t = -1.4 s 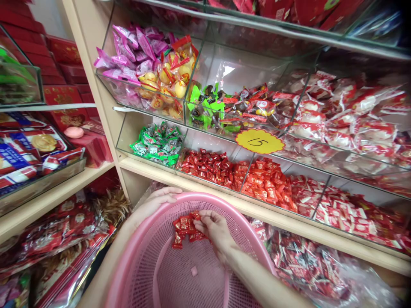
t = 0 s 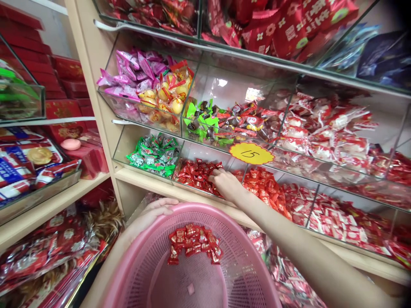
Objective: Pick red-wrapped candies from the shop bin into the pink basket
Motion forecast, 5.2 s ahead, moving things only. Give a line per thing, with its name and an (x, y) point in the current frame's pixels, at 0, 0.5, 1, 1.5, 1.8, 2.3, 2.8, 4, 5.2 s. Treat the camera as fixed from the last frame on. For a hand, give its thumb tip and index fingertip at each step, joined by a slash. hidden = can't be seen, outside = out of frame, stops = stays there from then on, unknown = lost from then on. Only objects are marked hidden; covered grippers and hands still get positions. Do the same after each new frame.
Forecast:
red-wrapped candy: hidden hidden (215, 192) (207, 227) (204, 228) hidden hidden hidden hidden
red-wrapped candy: hidden hidden hidden hidden hidden hidden (216, 183) (200, 230) hidden
right hand: (217, 181)/(213, 182) (216, 183)/(214, 185) (220, 194)/(218, 198) (210, 222)/(212, 230) (212, 222)/(212, 230) (213, 179)/(216, 182) (212, 186)/(214, 183) (200, 223)/(204, 227) (220, 179)/(217, 179)

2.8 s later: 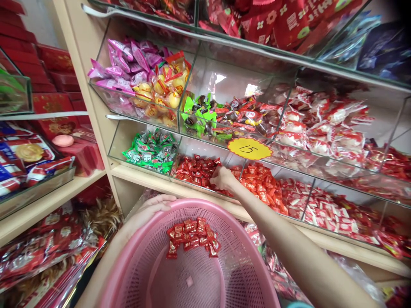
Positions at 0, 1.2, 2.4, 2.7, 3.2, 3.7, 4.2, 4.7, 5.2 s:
red-wrapped candy: (214, 179) (198, 225) hidden hidden hidden hidden hidden hidden hidden
red-wrapped candy: hidden hidden (214, 175) (193, 225) (195, 223) hidden hidden hidden hidden
right hand: (210, 182)/(212, 179) (198, 218)/(202, 223) (218, 175)/(215, 175) (196, 224)/(199, 225) (198, 219)/(202, 219) (194, 249)/(195, 238) (197, 253)/(197, 248) (195, 248)/(196, 240) (188, 244)/(189, 237)

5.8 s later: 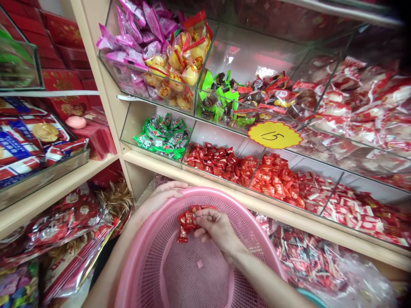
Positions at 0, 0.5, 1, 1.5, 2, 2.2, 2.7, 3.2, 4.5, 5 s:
pink plastic basket: (200, 251) (201, 249) (201, 247) (200, 243) (202, 242) (201, 240) (200, 245) (200, 246) hidden hidden
red-wrapped candy: hidden hidden hidden hidden hidden hidden (225, 170) (207, 205) hidden hidden
right hand: (194, 217)/(195, 216) (193, 212)/(197, 214) (218, 168)/(218, 170) (214, 155)/(223, 152) (217, 152)/(221, 156) (217, 153)/(218, 157) (231, 168)/(229, 173) (210, 198)/(209, 203) (223, 153)/(222, 150) (222, 152)/(224, 151)

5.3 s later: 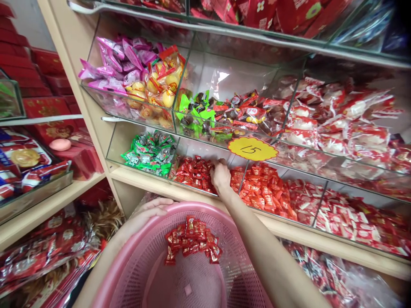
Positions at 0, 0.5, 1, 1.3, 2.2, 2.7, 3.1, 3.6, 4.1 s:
red-wrapped candy: hidden hidden hidden (206, 163) (215, 228) (210, 231) (209, 229) hidden hidden
right hand: (214, 168)/(211, 166) (216, 167)/(213, 166) (216, 164)/(213, 163) (212, 163)/(210, 164) (226, 239)/(220, 240) (216, 232)/(214, 237) (215, 233)/(211, 236) (225, 186)/(223, 188) (224, 180)/(224, 184)

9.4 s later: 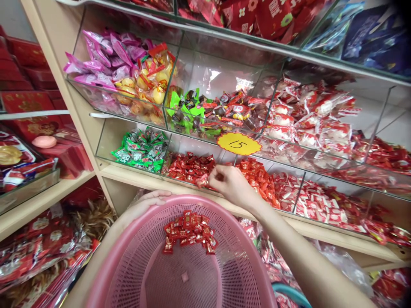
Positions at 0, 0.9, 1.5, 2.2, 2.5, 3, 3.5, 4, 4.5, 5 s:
red-wrapped candy: (204, 181) (197, 219) hidden hidden hidden hidden hidden hidden hidden hidden
red-wrapped candy: hidden hidden hidden hidden (203, 171) (199, 163) (193, 205) (196, 217) hidden hidden
right hand: (210, 180)/(210, 185) (206, 219)/(205, 223) (211, 191)/(211, 195) (200, 173)/(202, 171) (203, 174)/(203, 174) (201, 166)/(199, 167) (201, 208)/(201, 212) (202, 217)/(200, 219) (195, 189)/(196, 190) (201, 166)/(198, 166)

